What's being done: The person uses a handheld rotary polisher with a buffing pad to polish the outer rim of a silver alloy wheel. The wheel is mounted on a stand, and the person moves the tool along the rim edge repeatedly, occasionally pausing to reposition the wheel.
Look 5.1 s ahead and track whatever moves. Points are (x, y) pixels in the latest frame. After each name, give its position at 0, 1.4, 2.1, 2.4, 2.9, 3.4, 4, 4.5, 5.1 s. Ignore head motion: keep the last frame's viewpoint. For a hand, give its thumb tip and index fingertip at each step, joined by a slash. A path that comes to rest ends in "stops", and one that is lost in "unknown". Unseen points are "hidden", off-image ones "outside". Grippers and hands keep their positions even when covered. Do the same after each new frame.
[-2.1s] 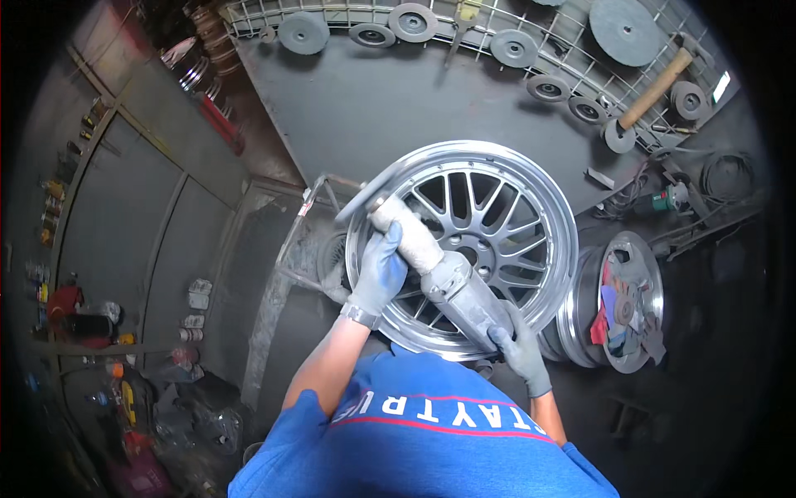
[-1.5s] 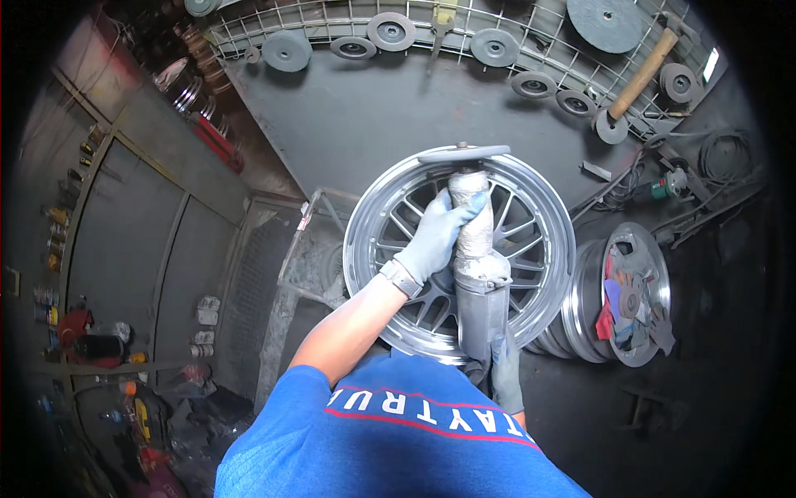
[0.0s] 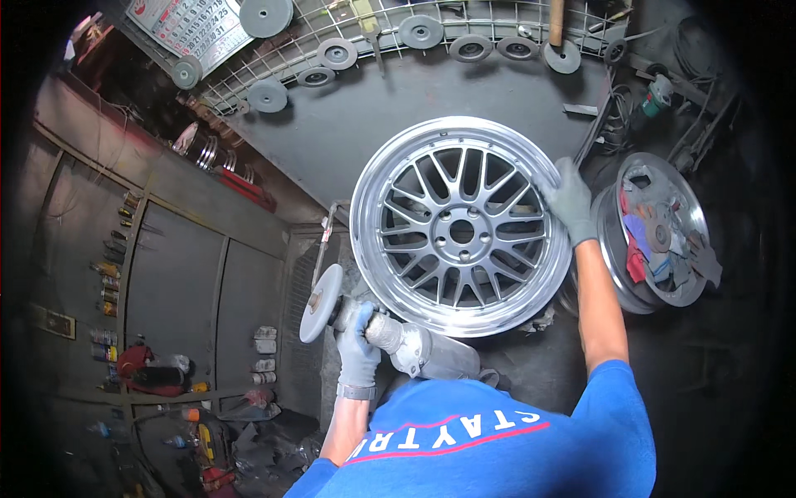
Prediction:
gray rotary polisher with buffing disc: (407, 345) (468, 241) (459, 226) (438, 239) (465, 226) (445, 235) (438, 242) stops
left hand: (373, 321)/(369, 308) (457, 171)/(463, 168) (432, 162)/(442, 160) (394, 195)/(406, 184) (441, 162)/(448, 158) (407, 177)/(416, 169) (385, 198)/(402, 189) (384, 200)/(397, 187) (379, 214)/(393, 202)
right hand: (542, 171)/(558, 169) (486, 319)/(490, 303) (491, 300)/(495, 284) (492, 297)/(501, 275) (495, 298)/(498, 280) (488, 299)/(494, 279) (496, 301)/(501, 275) (499, 297)/(507, 271) (502, 292)/(512, 264)

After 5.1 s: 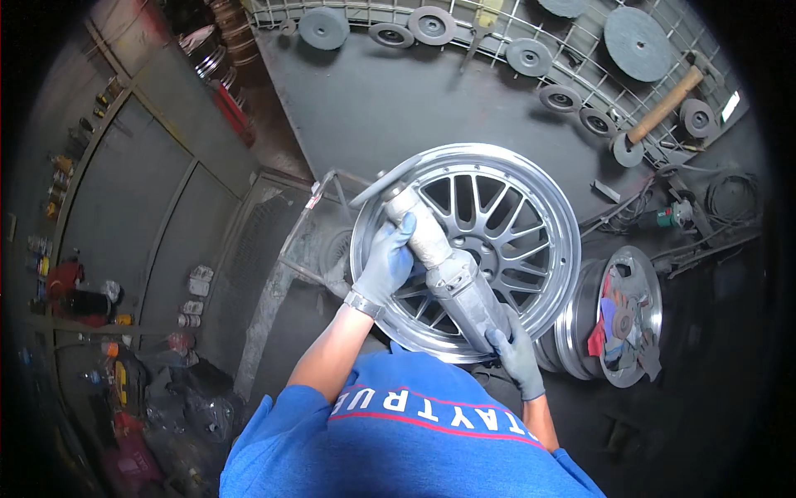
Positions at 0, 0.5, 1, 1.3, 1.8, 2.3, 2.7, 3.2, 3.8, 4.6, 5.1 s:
gray rotary polisher with buffing disc: (448, 269) (455, 264) (445, 270) (481, 260) (443, 274) (410, 323) (384, 349) (365, 355) (405, 327) (489, 263) (465, 257)
left hand: (405, 213)/(419, 203) (400, 216)/(417, 205) (400, 219)/(412, 205) (474, 190)/(479, 183) (390, 229)/(407, 213) (385, 269)/(383, 266) (362, 307)/(367, 300) (347, 318)/(349, 304) (413, 278)/(420, 270) (522, 197)/(516, 194) (468, 192)/(473, 185)
right hand: (489, 331)/(502, 305) (500, 324)/(513, 296) (490, 331)/(501, 304) (493, 331)/(499, 311) (491, 334)/(508, 303) (459, 368)/(469, 344) (542, 273)/(550, 269) (552, 277)/(558, 276) (408, 380)/(426, 359) (484, 338)/(471, 321) (474, 331)/(480, 314)

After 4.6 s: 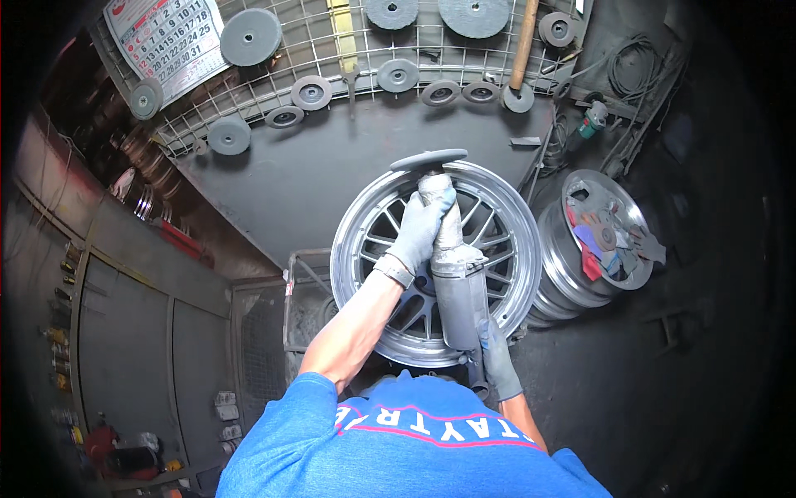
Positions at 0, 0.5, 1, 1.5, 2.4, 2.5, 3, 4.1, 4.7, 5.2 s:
gray rotary polisher with buffing disc: (455, 258) (434, 265) (442, 262) (435, 265) (435, 266) (443, 262) (437, 267) (424, 284) (442, 263) (421, 291)
left hand: (451, 190)/(446, 190) (406, 212)/(408, 203) (420, 202)/(421, 196) (407, 212)/(410, 205) (403, 210)/(406, 204) (421, 200)/(420, 197) (402, 212)/(404, 207) (370, 248)/(373, 235) (408, 209)/(408, 204) (358, 267)/(364, 251)
right hand: (487, 320)/(471, 313) (477, 320)/(476, 304) (477, 319)/(475, 304) (476, 318)/(474, 303) (479, 315)/(474, 300) (481, 315)/(475, 301) (483, 316)/(480, 299) (489, 315)/(486, 293) (489, 312)/(484, 296) (490, 315)/(487, 289)

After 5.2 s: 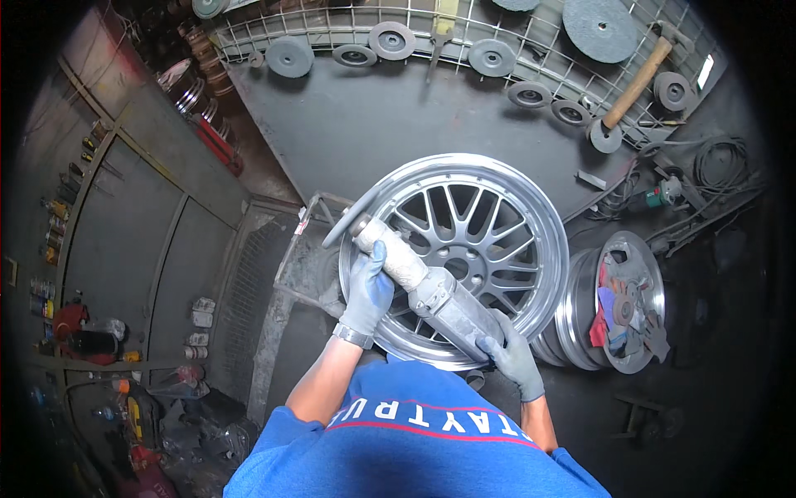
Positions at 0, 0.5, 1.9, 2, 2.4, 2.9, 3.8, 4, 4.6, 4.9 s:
gray rotary polisher with buffing disc: (428, 288) (467, 269) (446, 271) (454, 268) (435, 287) (454, 267) (404, 334) (393, 354) (371, 365) (371, 356)
left hand: (374, 240)/(387, 225) (450, 200)/(452, 193) (404, 213)/(414, 205) (416, 209)/(425, 201) (374, 252)/(388, 237) (425, 207)/(429, 196) (374, 285)/(370, 279) (369, 306)/(364, 299) (347, 337)/(353, 323) (355, 333)/(353, 310)
right hand: (484, 340)/(493, 311) (489, 335)/(492, 315) (488, 328)/(496, 304) (492, 329)/(497, 306) (492, 333)/(507, 298) (489, 330)/(497, 308) (451, 380)/(467, 348) (446, 380)/(448, 363) (545, 248)/(554, 251) (533, 301)/(544, 300)

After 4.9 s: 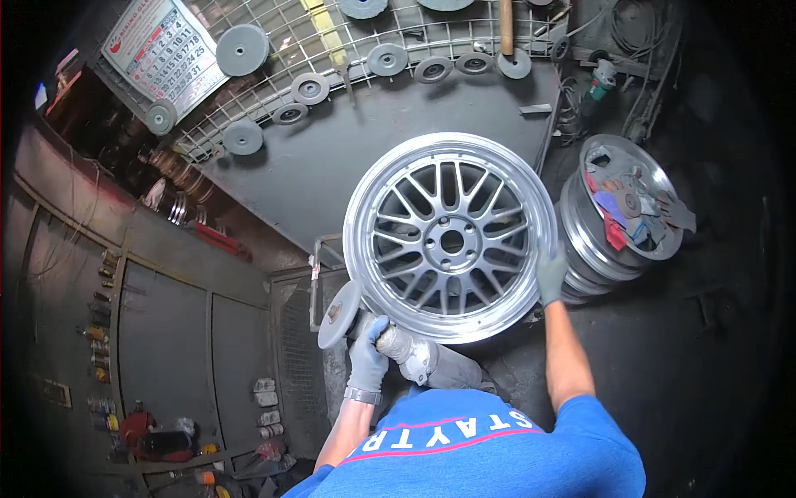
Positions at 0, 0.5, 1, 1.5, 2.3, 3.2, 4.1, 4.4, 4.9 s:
gray rotary polisher with buffing disc: (414, 354) (444, 329) (467, 252) (454, 235) (441, 239) (460, 233) (439, 245) (432, 258) (454, 237)
left hand: (391, 339)/(381, 319) (428, 302)/(431, 284) (448, 197)/(446, 183) (428, 169)/(432, 168) (397, 192)/(405, 185) (432, 173)/(432, 170) (377, 215)/(386, 204) (369, 229)/(380, 216) (409, 185)/(412, 179)
right hand: (539, 240)/(550, 235) (474, 375)/(482, 349) (496, 319)/(501, 301) (491, 294)/(489, 280) (492, 293)/(497, 272) (497, 293)/(497, 274) (503, 286)/(504, 255) (504, 290)/(503, 260) (500, 290)/(504, 268)

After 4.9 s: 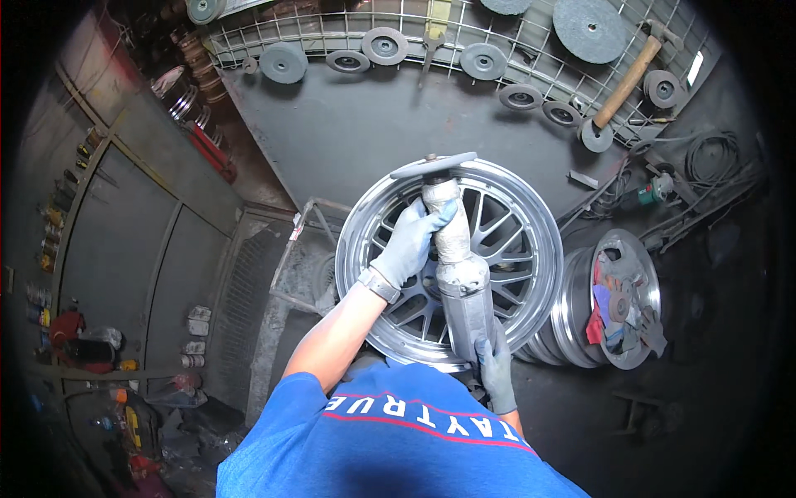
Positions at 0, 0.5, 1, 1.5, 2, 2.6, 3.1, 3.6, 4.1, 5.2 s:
gray rotary polisher with buffing disc: (461, 271) (426, 292) (437, 278) (435, 281) (459, 272) (416, 323) (387, 364) (361, 375) (359, 362) (469, 271)
left hand: (447, 204)/(450, 195) (369, 253)/(383, 235) (380, 232)/(396, 218) (388, 231)/(399, 216) (440, 206)/(443, 197) (365, 288)/(372, 278) (355, 326)/(353, 316) (339, 352)/(340, 335) (346, 333)/(349, 314) (485, 200)/(480, 197)
right hand: (478, 338)/(489, 316) (481, 342)/(496, 309) (484, 335)/(499, 302) (480, 340)/(492, 310) (482, 339)/(492, 314) (469, 367)/(485, 328) (454, 366)/(455, 350) (545, 244)/(553, 251) (512, 328)/(512, 331) (473, 343)/(471, 328)

